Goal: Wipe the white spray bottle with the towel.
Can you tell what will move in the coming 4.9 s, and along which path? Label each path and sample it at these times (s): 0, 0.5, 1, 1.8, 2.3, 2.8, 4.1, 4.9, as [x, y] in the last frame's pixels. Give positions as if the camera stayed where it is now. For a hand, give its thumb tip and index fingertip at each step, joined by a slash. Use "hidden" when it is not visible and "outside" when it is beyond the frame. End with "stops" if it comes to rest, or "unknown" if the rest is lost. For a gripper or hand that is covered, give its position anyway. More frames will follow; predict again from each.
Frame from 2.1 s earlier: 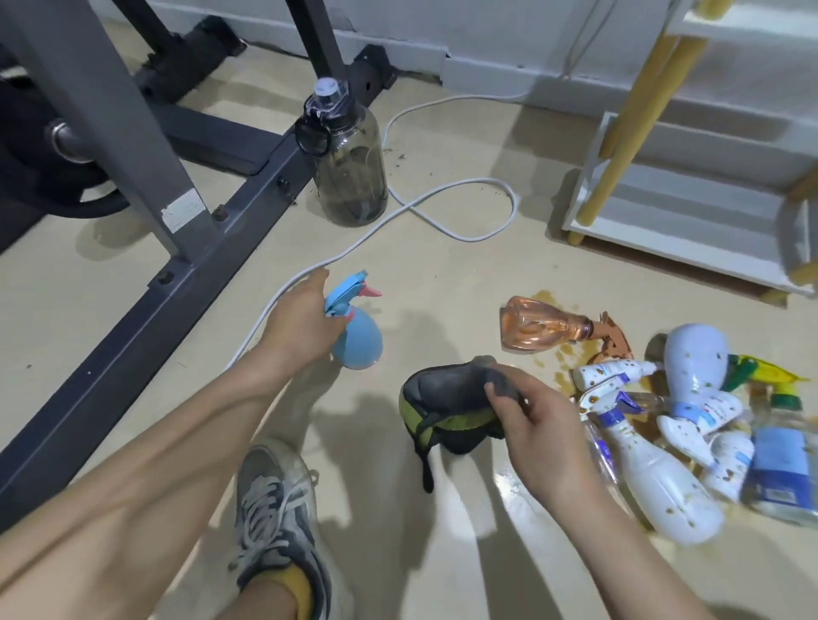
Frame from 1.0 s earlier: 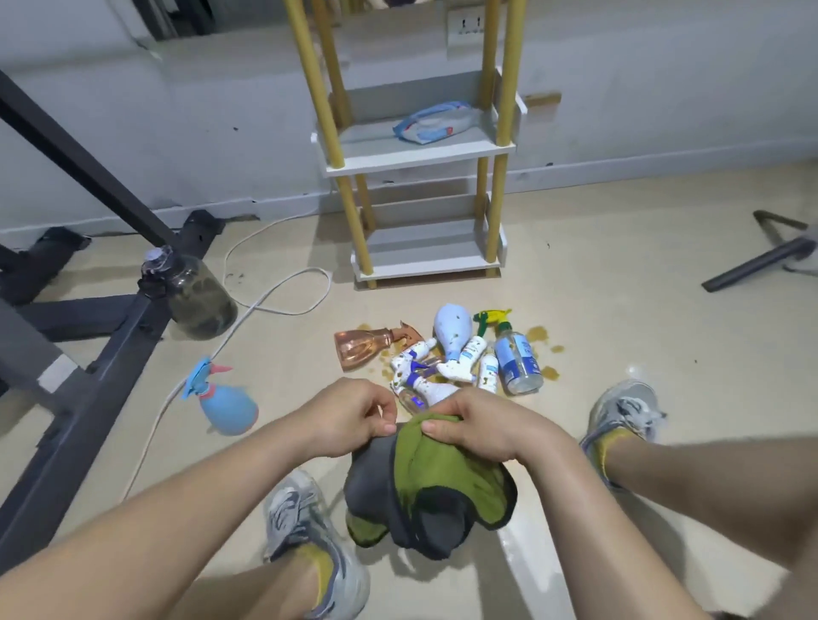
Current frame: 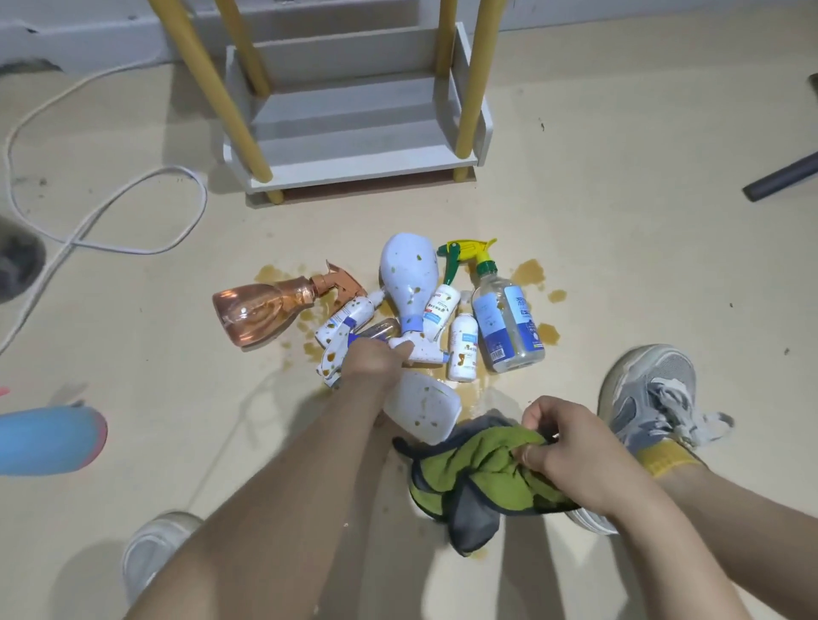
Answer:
green and gray towel: [476, 476] [470, 524] [102, 558] [171, 419] [142, 471] [141, 446] [99, 464] [173, 442]
lavender-white round spray bottle: [409, 284] [392, 291] [153, 447] [126, 456] [216, 425] [237, 406] [145, 400] [174, 411]
left hand: [410, 343]/[394, 362] [335, 268]/[314, 273] [75, 431]/[60, 452] [57, 444]/[69, 478] [73, 428]/[91, 460] [102, 405]/[126, 425] [96, 414]/[88, 447] [108, 387]/[119, 380]
right hand: [519, 452]/[527, 442] [459, 434]/[483, 436] [120, 520]/[78, 497] [138, 420]/[116, 405] [87, 483]/[63, 437] [101, 445]/[75, 409] [82, 436]/[53, 408] [146, 418]/[131, 363]

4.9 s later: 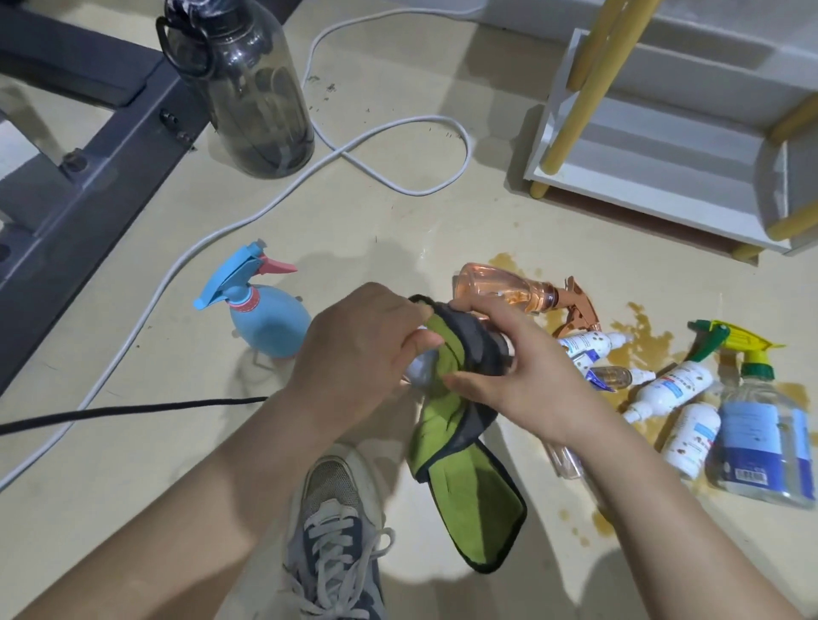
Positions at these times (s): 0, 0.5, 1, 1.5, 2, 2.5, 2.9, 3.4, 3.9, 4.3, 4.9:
green and gray towel: [460, 409] [463, 441] [447, 434] [479, 431] [429, 385] [445, 388] [437, 437] [451, 445] [420, 432] [425, 425] [444, 421]
lavender-white round spray bottle: [422, 364] [427, 373] [432, 381] [437, 389] [417, 371] [382, 389] [400, 407] [415, 415] [386, 377] [382, 388] [412, 390]
left hand: [431, 325]/[420, 318] [454, 329]/[423, 308] [422, 398]/[417, 353] [442, 370]/[436, 318] [370, 344]/[369, 347] [359, 383]/[360, 368] [334, 376]/[333, 363] [369, 457]/[370, 362] [400, 394]/[354, 390] [392, 406]/[350, 405] [378, 384]/[348, 390]
right hand: [443, 371]/[446, 309] [425, 396]/[451, 323] [410, 426]/[420, 350] [514, 360]/[502, 296] [362, 400]/[359, 348] [414, 403]/[396, 365] [454, 392]/[454, 363] [500, 385]/[487, 362] [420, 387]/[387, 327] [400, 370]/[383, 354] [485, 335]/[463, 344]

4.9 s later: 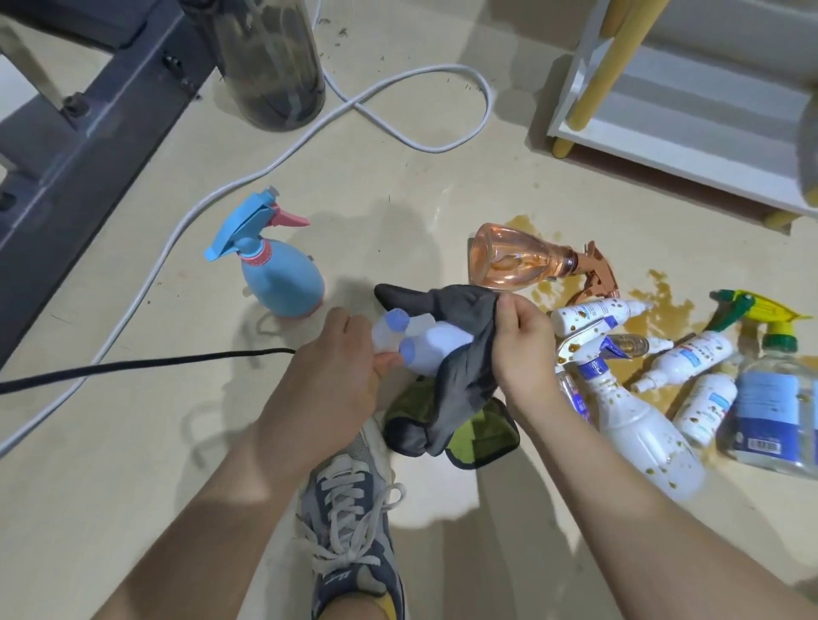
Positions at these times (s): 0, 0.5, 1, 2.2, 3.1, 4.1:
green and gray towel: [458, 381] [416, 363] [425, 349] [426, 381] [395, 353] [444, 384]
lavender-white round spray bottle: [428, 346] [425, 337] [475, 377] [392, 362] [404, 352] [433, 360]
left hand: [394, 340]/[363, 345] [378, 353]/[386, 324] [384, 320]/[375, 368] [373, 348]/[355, 363] [341, 369]/[348, 398] [443, 367]/[427, 374]
right hand: [503, 296]/[480, 304] [383, 363]/[385, 332] [393, 370]/[396, 353] [430, 320]/[417, 321] [389, 389]/[372, 344] [449, 261]/[460, 302]

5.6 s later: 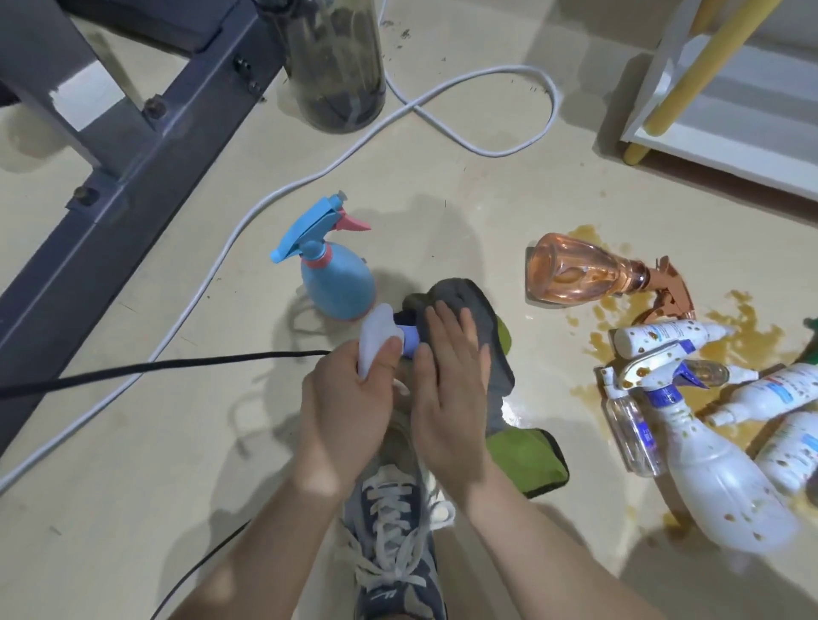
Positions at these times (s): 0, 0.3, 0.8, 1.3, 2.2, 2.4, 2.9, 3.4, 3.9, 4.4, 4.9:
green and gray towel: [486, 377] [460, 411] [483, 415] [477, 417] [514, 370] [509, 343] [488, 412] [470, 363] [513, 439] [498, 372] [484, 376]
lavender-white round spray bottle: [399, 340] [433, 350] [426, 355] [428, 359] [458, 321] [458, 318] [459, 309] [460, 299] [483, 342] [401, 331] [392, 321]
left hand: [390, 332]/[395, 368] [374, 365]/[393, 393] [349, 343]/[354, 353] [382, 364]/[367, 337] [435, 307]/[416, 322] [445, 339]/[450, 327] [456, 357]/[453, 370] [467, 361]/[488, 356] [501, 374]/[523, 306] [397, 349]/[410, 339] [399, 335]/[396, 336]
right hand: [428, 343]/[420, 307] [488, 311]/[473, 302] [497, 398]/[511, 427] [476, 325]/[483, 306] [557, 282]/[552, 306] [426, 304]/[445, 244] [456, 324]/[445, 301] [452, 367]/[457, 290] [504, 297]/[524, 343] [430, 348]/[406, 312] [402, 391]/[397, 334]

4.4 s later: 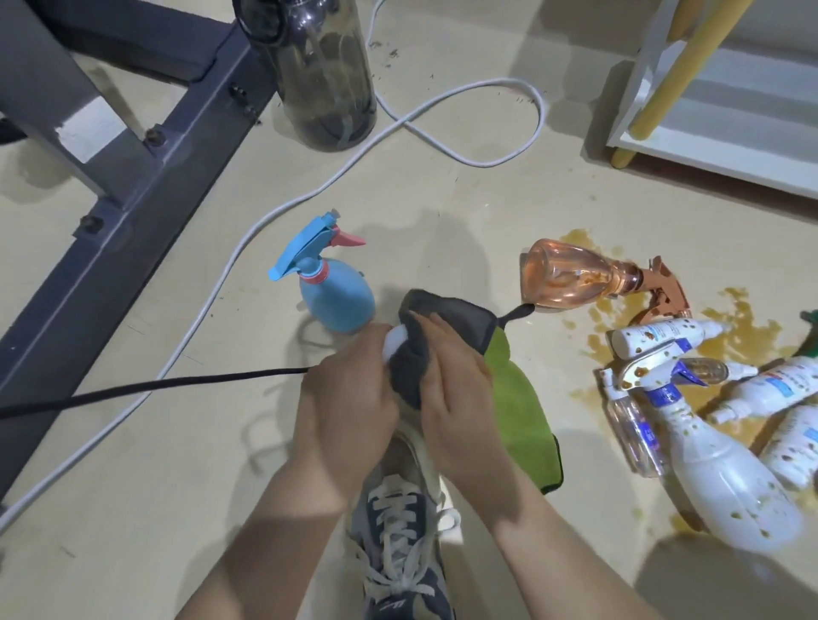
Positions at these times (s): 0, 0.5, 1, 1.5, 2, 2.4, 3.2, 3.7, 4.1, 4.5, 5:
green and gray towel: [492, 377] [479, 382] [498, 411] [491, 411] [474, 381] [451, 400] [472, 447] hidden hidden hidden outside
lavender-white round spray bottle: [396, 340] [388, 330] [452, 356] [433, 360] [419, 323] [410, 306] [420, 343] hidden hidden [500, 596] [367, 393]
left hand: [392, 358]/[405, 348] [394, 344]/[391, 345] [415, 393]/[428, 364] [388, 391]/[403, 351] [376, 351]/[395, 320] [391, 333]/[367, 344] [363, 365]/[356, 383] unknown
right hand: [425, 356]/[400, 321] [400, 399]/[393, 343] [473, 304]/[461, 331] [462, 299]/[450, 329] [430, 361]/[439, 319] [461, 338]/[442, 319] [493, 354]/[471, 356] unknown

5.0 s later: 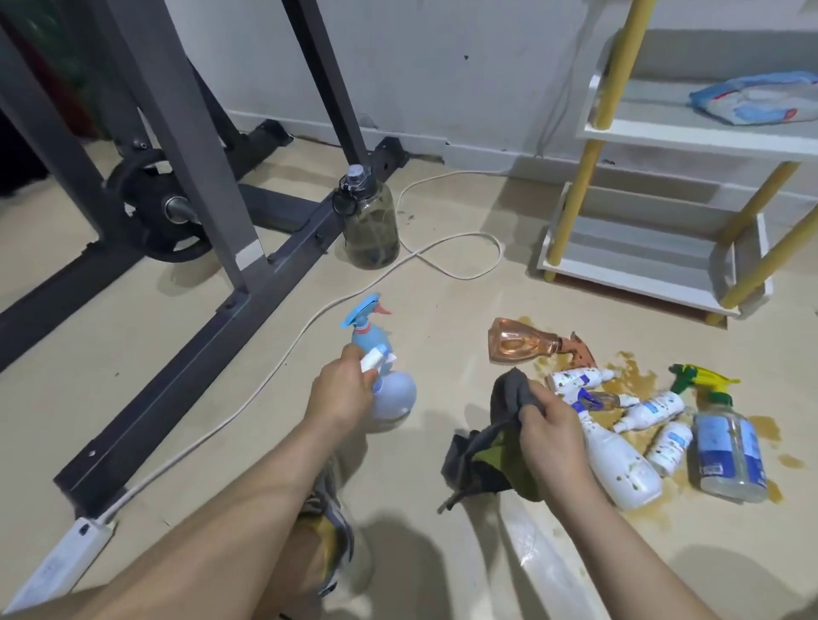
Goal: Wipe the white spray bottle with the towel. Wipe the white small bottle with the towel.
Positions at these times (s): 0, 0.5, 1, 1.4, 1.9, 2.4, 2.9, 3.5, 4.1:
green and gray towel: [496, 445] [483, 447] [545, 422] [714, 549] outside [674, 535] [698, 520] [778, 571] outside
lavender-white round spray bottle: [390, 390] [386, 369] stops
small white bottle with gold collar: [671, 446] [671, 446] [671, 446] [671, 446] [671, 446] [671, 446] [683, 432] [759, 413] outside
left hand: [363, 367]/[357, 366] [369, 343]/[366, 330] [554, 397]/[539, 402] [636, 397]/[641, 407] [647, 503]/[639, 523] [685, 448]/[652, 443] [709, 451]/[667, 442] [776, 461]/[738, 470] [785, 468]/[769, 470]
right hand: [530, 416]/[521, 420] [504, 438]/[486, 436] [561, 369]/[556, 372] [781, 423]/[773, 436] [750, 576]/outside [760, 517]/[761, 535] [768, 476]/[745, 495] [778, 444]/[777, 432] outside

